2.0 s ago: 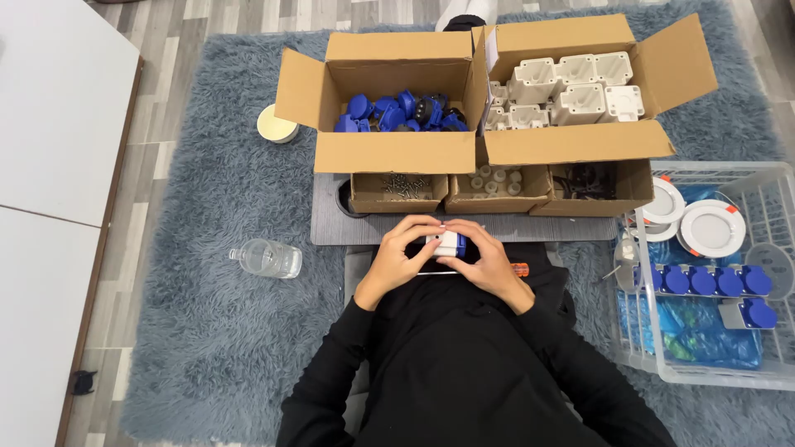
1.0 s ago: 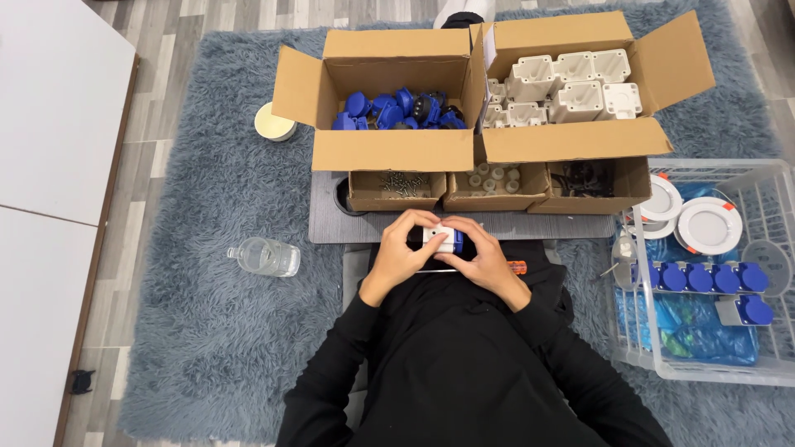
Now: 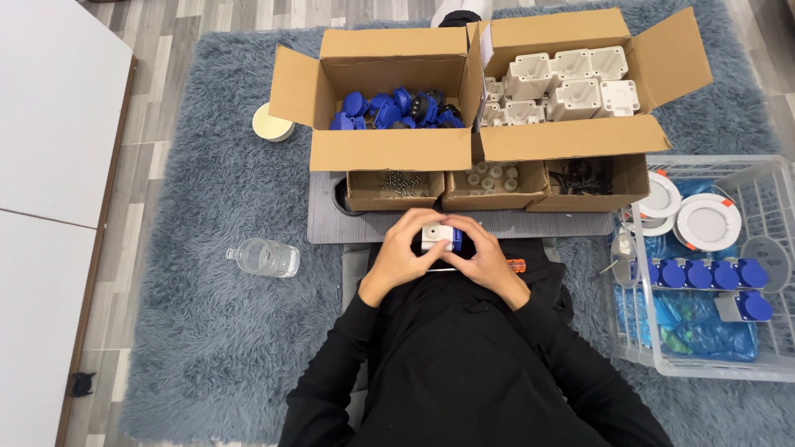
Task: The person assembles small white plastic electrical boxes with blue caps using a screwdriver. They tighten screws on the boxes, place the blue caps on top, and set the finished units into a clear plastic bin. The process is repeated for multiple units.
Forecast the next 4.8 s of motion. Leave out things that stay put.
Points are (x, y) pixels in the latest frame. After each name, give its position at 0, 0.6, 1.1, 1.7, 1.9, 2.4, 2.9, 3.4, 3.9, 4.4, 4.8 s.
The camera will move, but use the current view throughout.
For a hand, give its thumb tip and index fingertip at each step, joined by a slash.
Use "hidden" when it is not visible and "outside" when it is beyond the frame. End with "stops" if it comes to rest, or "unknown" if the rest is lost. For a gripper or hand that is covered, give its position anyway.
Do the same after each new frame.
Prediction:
orange-handled screwdriver: (475, 267) (475, 267) (475, 267) (475, 267) (475, 267) (471, 267) (527, 253) (525, 250) stops
left hand: (448, 242)/(445, 221) (450, 238)/(433, 222) (446, 234)/(439, 222) (467, 242)/(471, 224) (459, 251)/(459, 229) (450, 242)/(450, 224) (450, 244)/(449, 224) (451, 245)/(450, 224) (452, 244)/(451, 223) (447, 243)/(451, 211) (441, 246)/(446, 209)
right hand: (438, 253)/(444, 222) (437, 253)/(443, 222) (437, 253)/(443, 223) (443, 252)/(449, 226) (446, 252)/(449, 219) (488, 276)/(486, 261) (565, 256)/(560, 245) (564, 253)/(559, 242) (565, 247)/(553, 243) (550, 262)/(551, 246) (552, 254)/(548, 244)

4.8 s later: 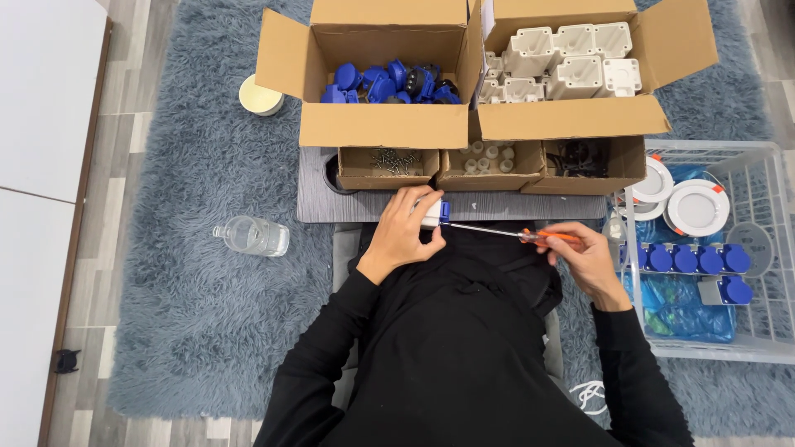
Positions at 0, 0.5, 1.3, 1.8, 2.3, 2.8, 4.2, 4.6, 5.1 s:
orange-handled screwdriver: (515, 233) (514, 232) (515, 233) (515, 234) (519, 232) (523, 231) (527, 222) (519, 234) (517, 234)
left hand: (437, 229)/(443, 190) (433, 228)/(440, 193) (437, 227)/(437, 194) (439, 226)/(436, 192) (443, 224)/(438, 191) (445, 217)/(453, 210) (440, 229)/(444, 194) (434, 230)/(443, 217) (441, 228)/(441, 221)
right hand: (549, 237)/(545, 227) (544, 234)/(545, 220) (541, 243)/(545, 231) (548, 237)/(549, 229) (555, 232)/(548, 227) (562, 233)/(554, 227) (572, 237)/(562, 220) (568, 234)/(557, 225) (561, 232)/(551, 226)

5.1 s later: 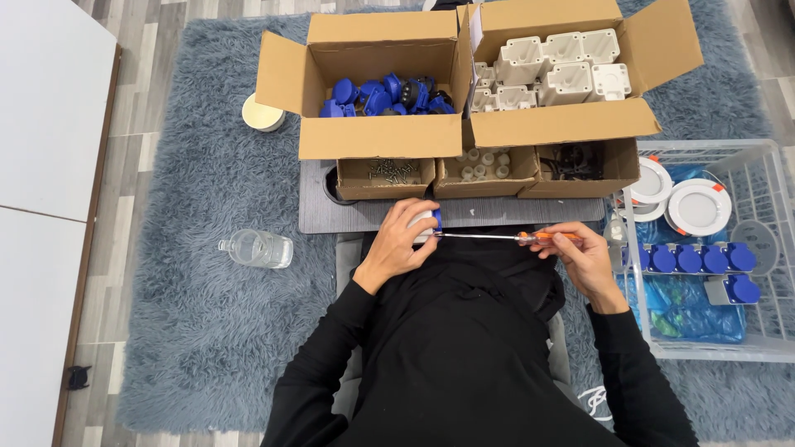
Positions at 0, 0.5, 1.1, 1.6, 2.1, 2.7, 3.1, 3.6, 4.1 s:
right hand: (558, 234)/(548, 229) (563, 232)/(553, 226) (556, 232)/(548, 227) (554, 233)/(546, 227) (538, 241)/(537, 229) (536, 241)/(540, 222) (540, 241)/(542, 224) (538, 241)/(537, 223) (549, 223)/(533, 226)

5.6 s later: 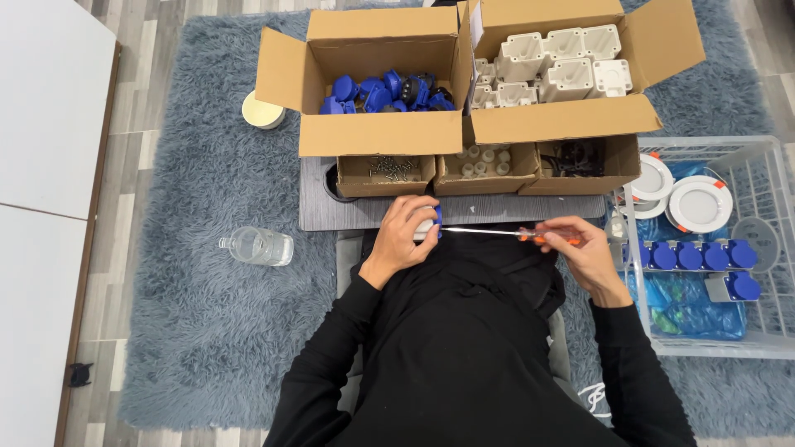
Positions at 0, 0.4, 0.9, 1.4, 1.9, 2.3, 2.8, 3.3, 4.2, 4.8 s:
orange-handled screwdriver: (514, 233) (515, 234) (515, 233) (522, 230) (531, 219) (529, 218) (531, 217) (522, 225) (514, 225) (513, 228)
left hand: (439, 225)/(437, 217) (435, 230)/(435, 217) (439, 234)/(442, 210) (443, 229)/(443, 208) (407, 197)/(410, 195) (428, 226)/(423, 207) (437, 227)/(434, 191) (443, 235)/(437, 220) (438, 226)/(436, 216) (437, 227)/(438, 216)
right hand: (545, 234)/(546, 219) (546, 233)/(545, 220) (553, 236)/(546, 229) (553, 240)/(552, 235) (570, 231)/(568, 222) (571, 229)/(569, 219) (577, 223)/(571, 211) (572, 222)/(563, 216) (560, 221)/(552, 215) (551, 218)/(537, 220)

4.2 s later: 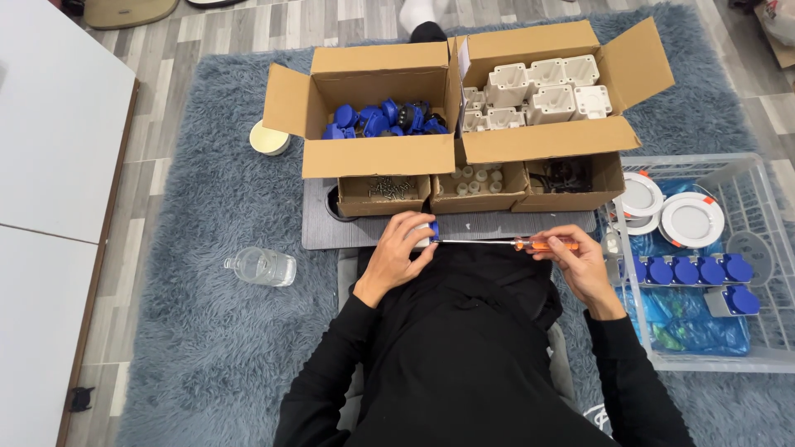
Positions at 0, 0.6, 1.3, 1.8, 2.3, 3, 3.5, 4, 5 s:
orange-handled screwdriver: (511, 242) (510, 245) (508, 247) (507, 241) (513, 241) (516, 246) (510, 245) (514, 240) (496, 254)
left hand: (436, 242)/(434, 232) (435, 243)/(436, 232) (432, 244)/(438, 233) (435, 246)/(445, 228) (431, 243)/(440, 229) (437, 246)/(434, 231) (445, 247)/(446, 234) (445, 242)/(438, 234) (418, 232)/(406, 229)
right hand: (554, 237)/(547, 232) (545, 234)/(533, 236) (537, 245)/(535, 233) (543, 244)/(539, 237) (547, 244)/(540, 239) (554, 250)/(544, 245) (550, 246)/(539, 241) (568, 246)/(544, 237) (535, 250)/(523, 247)

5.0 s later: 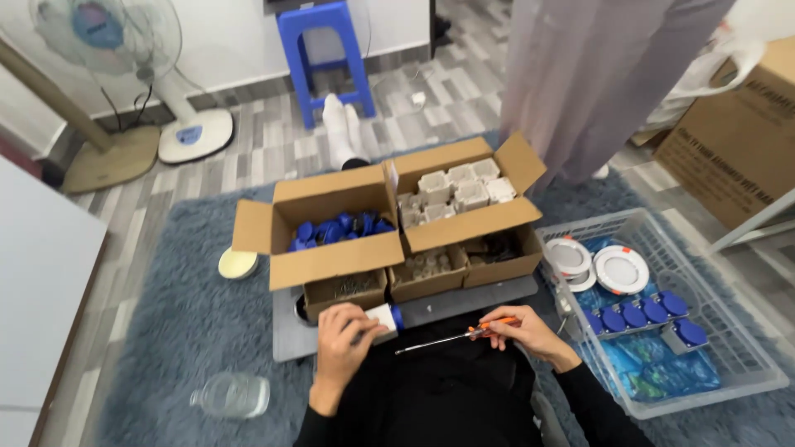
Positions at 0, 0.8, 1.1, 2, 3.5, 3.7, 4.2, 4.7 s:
white electrical box with blue cap: (383, 320) (385, 324) (386, 324) (390, 331) (390, 330) (388, 329) (397, 330) (394, 332)
orange-handled screwdriver: (461, 337) (435, 368) (440, 366) (474, 323) (471, 328) (469, 329) stops
left hand: (384, 326)/(372, 325) (358, 304)/(350, 308) (395, 331)/(388, 308) (399, 343)/(399, 323) (405, 335)/(402, 326) (404, 336)/(402, 326) (404, 344)/(407, 329) (403, 345)/(408, 331)
right hand: (492, 326)/(483, 325) (463, 359)/(455, 353) (469, 359)/(460, 350) (513, 310)/(503, 307) (499, 312)/(489, 316) (492, 324)/(486, 315) (498, 332)/(492, 324) (495, 327)/(489, 315)

